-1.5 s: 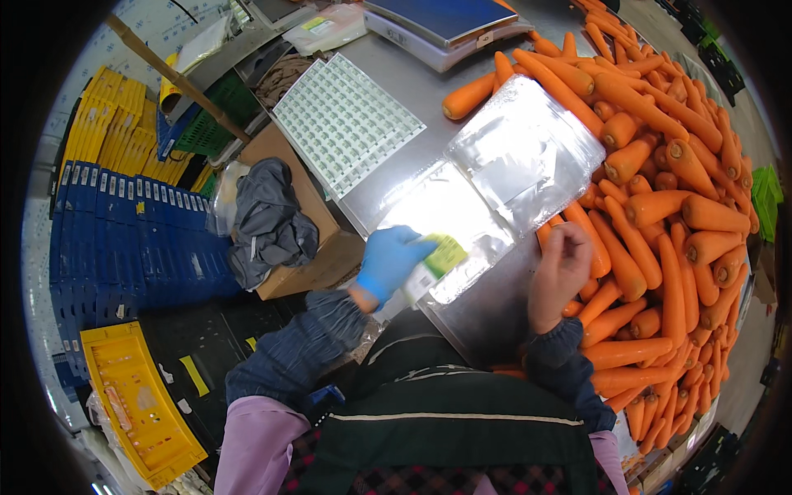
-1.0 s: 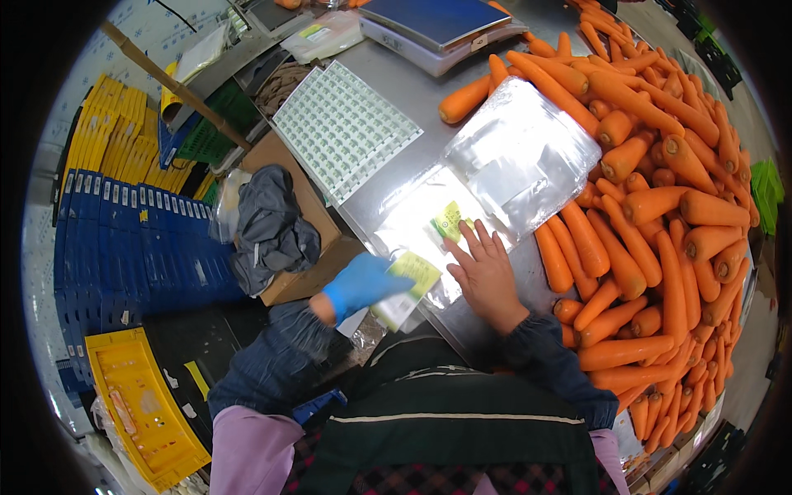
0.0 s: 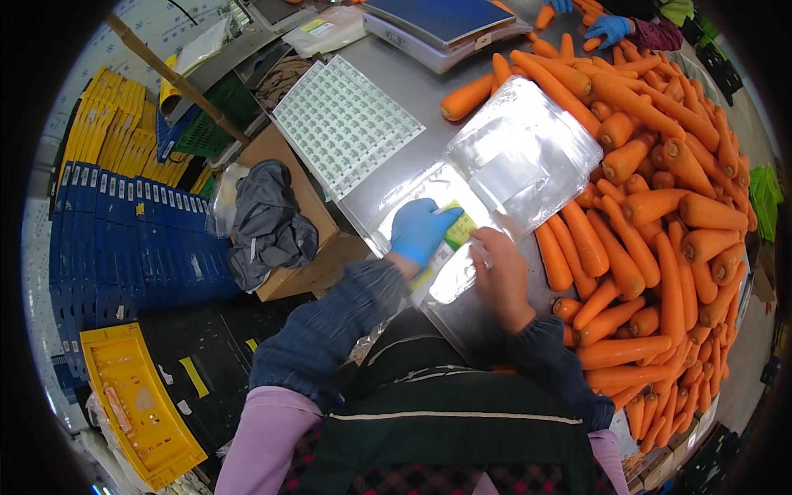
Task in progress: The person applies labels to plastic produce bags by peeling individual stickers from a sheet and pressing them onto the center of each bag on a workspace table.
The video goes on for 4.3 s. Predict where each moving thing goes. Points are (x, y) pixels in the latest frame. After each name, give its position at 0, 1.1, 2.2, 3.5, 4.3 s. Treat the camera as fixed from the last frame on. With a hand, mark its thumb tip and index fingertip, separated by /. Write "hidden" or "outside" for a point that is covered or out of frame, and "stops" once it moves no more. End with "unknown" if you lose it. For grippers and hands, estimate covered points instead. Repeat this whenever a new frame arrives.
stack of green and yellow labels: (443, 244) (413, 290) (395, 292) (386, 288) (414, 272)
left hand: (455, 215)/(435, 228) (418, 267)/(415, 266) (393, 281)/(400, 268) (386, 277)/(392, 265) (427, 262)/(412, 260)
right hand: (473, 256)/(480, 232) (542, 229)/(539, 226) (473, 251)/(474, 251) (473, 250)/(475, 248) (448, 267)/(447, 239)

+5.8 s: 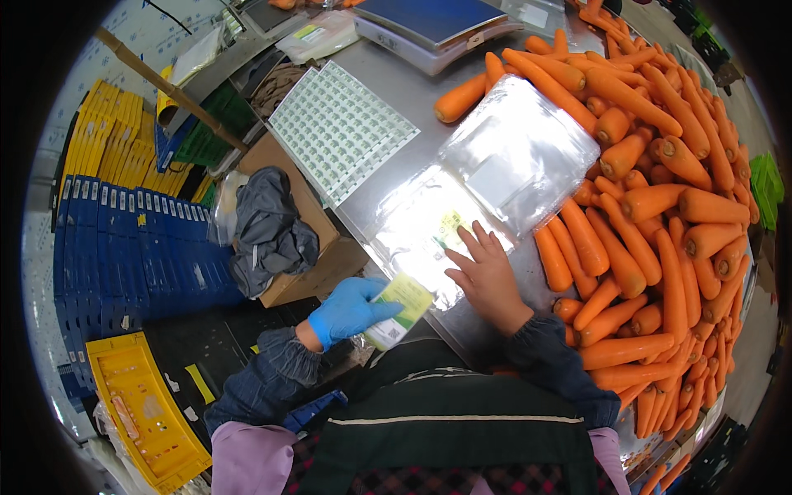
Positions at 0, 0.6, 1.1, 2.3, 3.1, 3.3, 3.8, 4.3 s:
stack of green and yellow labels: (397, 311) (419, 294) (447, 243) (403, 300) (405, 306) (389, 301) (414, 297) (418, 283)
clear plastic bag: (443, 233) (503, 179) (521, 156) hidden hidden hidden hidden hidden
clear plastic bag: hidden hidden hidden hidden (441, 235) (441, 235) (517, 159) (518, 158)
left hand: (396, 307)/(395, 298) (417, 278)/(419, 265) (450, 222)/(437, 238) (403, 285)/(411, 271) (411, 294)/(404, 284) (389, 297)/(392, 286) (416, 277)/(411, 275) (431, 254)/(417, 257)
right hand: (453, 273)/(451, 252) (524, 233)/(521, 232) (487, 241)/(490, 239) (493, 244)/(492, 241) (446, 272)/(447, 243) (459, 275)/(457, 256) (544, 228)/(540, 223) (446, 273)/(448, 243)

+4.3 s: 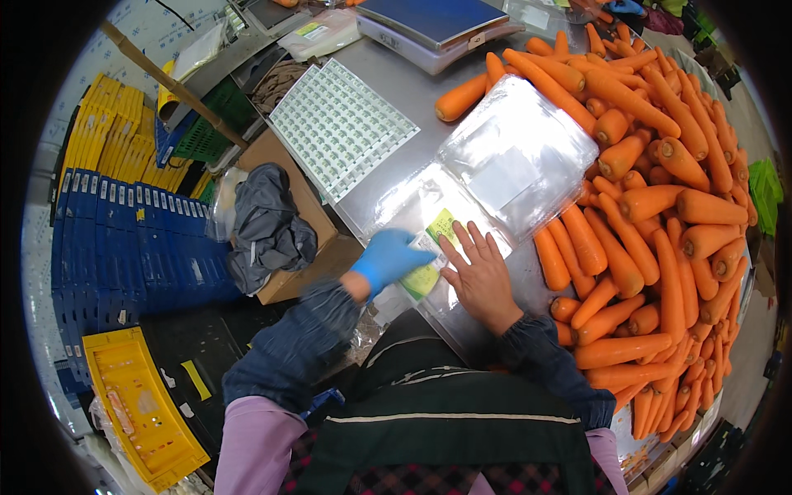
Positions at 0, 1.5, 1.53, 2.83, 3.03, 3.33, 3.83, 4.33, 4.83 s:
stack of green and yellow labels: (416, 281) (442, 267) (445, 258) (408, 311) (431, 276) (417, 271) (388, 314) (414, 303) (417, 273)
clear plastic bag: hidden hidden hidden (437, 233) (437, 233) (437, 233) (437, 233) (514, 166) (514, 158)
left hand: (429, 252)/(415, 255) (449, 246)/(428, 259) (453, 238)/(431, 251) (411, 289)/(414, 283) (433, 253)/(413, 268) (443, 209)/(425, 226) (385, 312)/(387, 303) (414, 283)/(421, 269) (445, 206)/(426, 225)
right hand: (445, 271)/(447, 241) (529, 244)/(532, 230) (507, 252)/(510, 234) (555, 218)/(546, 214) (524, 247)/(525, 234) (443, 264)/(447, 232) (456, 272)/(455, 251) (520, 227)/(517, 223) (442, 269)/(445, 234)

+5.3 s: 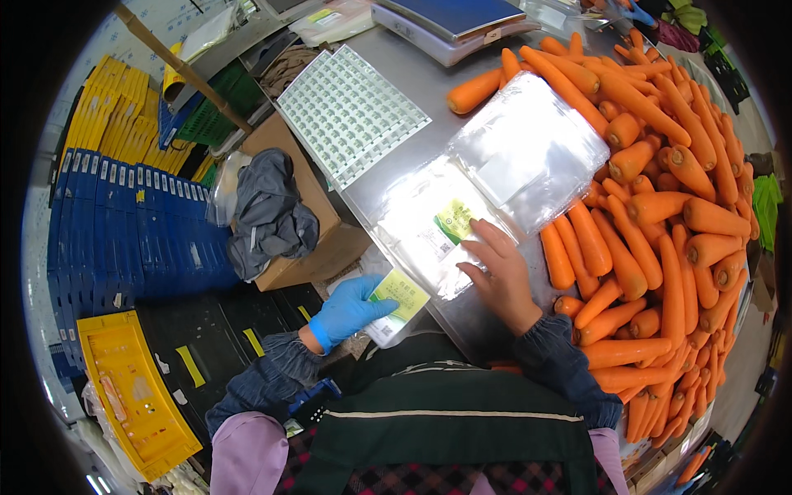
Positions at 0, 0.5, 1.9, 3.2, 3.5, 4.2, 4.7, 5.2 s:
stack of green and yellow labels: (395, 306) (414, 313) (452, 233) (417, 285) (453, 235) (386, 305) (443, 293) (440, 286)
clear plastic bag: (447, 226) (520, 171) (537, 150) hidden hidden hidden hidden hidden
clear plastic bag: hidden hidden hidden (451, 224) (451, 224) (451, 224) (495, 189) (536, 150)
left hand: (398, 304)/(399, 295) (418, 300)/(427, 284) (462, 213)/(439, 229) (417, 263)/(420, 261) (461, 213)/(439, 230) (383, 307)/(386, 299) (440, 292)/(444, 278) (437, 283)/(444, 273)
right hand: (466, 263)/(466, 246) (517, 222)/(516, 221) (500, 236)/(495, 221) (547, 216)/(546, 211) (484, 251)/(486, 233) (472, 264)/(472, 251) (515, 217)/(510, 217) (492, 231)/(490, 213)

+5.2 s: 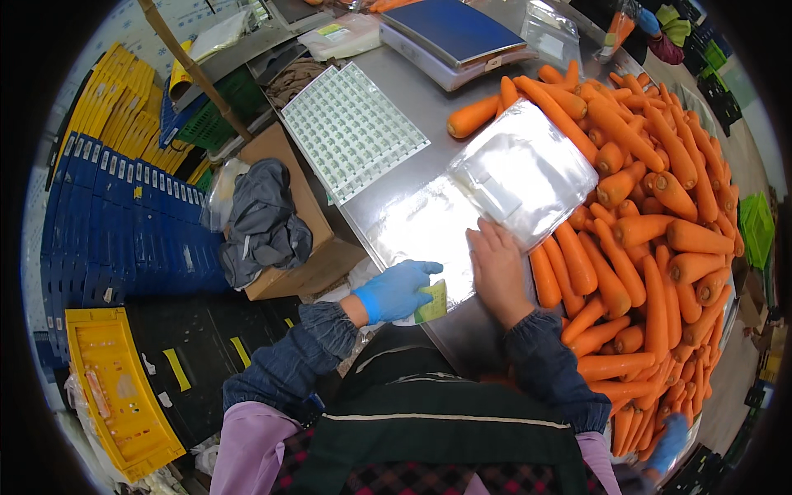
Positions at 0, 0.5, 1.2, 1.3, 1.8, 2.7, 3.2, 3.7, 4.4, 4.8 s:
stack of green and yellow labels: (428, 302) (430, 293) (418, 287) (433, 268) (402, 282) (441, 310) (446, 306) (452, 305) (397, 272) (393, 295)
clear plastic bag: (429, 241) (429, 241) (429, 241) (429, 241) (429, 241) (457, 217) (516, 176) stops
left hand: (425, 299)/(431, 290) (423, 290)/(425, 277) (426, 268)/(418, 270) (438, 250)/(422, 260) (421, 254)/(406, 257) (432, 314)/(434, 287) (440, 308)/(435, 287) (443, 307)/(439, 288) (395, 276)/(386, 274) (394, 283)/(396, 273)
right hand: (478, 250)/(477, 233) (483, 239)/(483, 217) (471, 276)/(470, 271) (484, 265)/(481, 263) (434, 280)/(435, 250) (482, 241)/(481, 240) (468, 259)/(471, 246) (465, 234)/(470, 212) (445, 258)/(443, 245) (408, 291)/(409, 286)

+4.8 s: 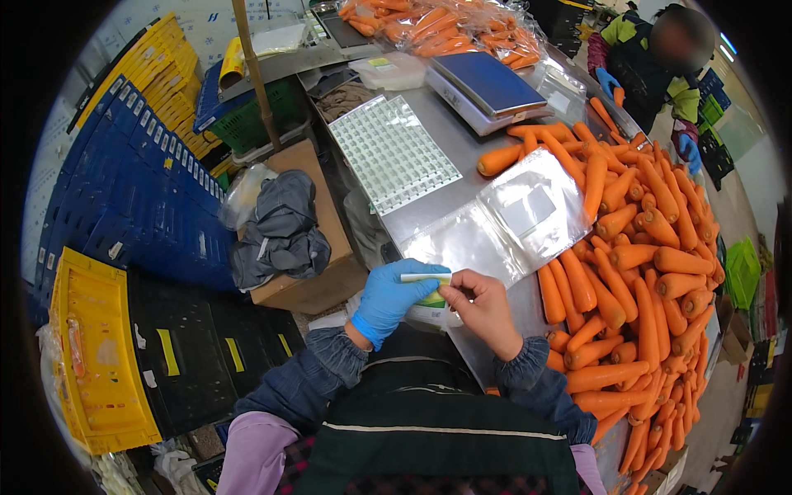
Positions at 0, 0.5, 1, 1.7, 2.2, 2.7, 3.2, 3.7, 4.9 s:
stack of green and yellow labels: (428, 295) (345, 274) hidden hidden hidden hidden hidden hidden hidden
stack of clear plastic bags: (535, 208) (535, 208) (535, 208) (535, 208) (535, 208) (535, 208) (535, 208) (540, 221) (486, 209)
left hand: (433, 281)/(435, 275) (356, 257)/(345, 259) (369, 234)/(362, 213) (331, 88)/(338, 71) (404, 125)/(417, 121) (427, 157)/(439, 156) (470, 223)/(491, 181) (499, 231)/(509, 202) (472, 211)/(482, 202)
right hand: (441, 293)/(442, 289) (470, 290)/(464, 292) (397, 209)/(380, 215) (246, 481)/(238, 416) outside (582, 422)/(571, 383) (528, 317)/(543, 314) (519, 259)/(536, 267) (498, 253)/(511, 242)

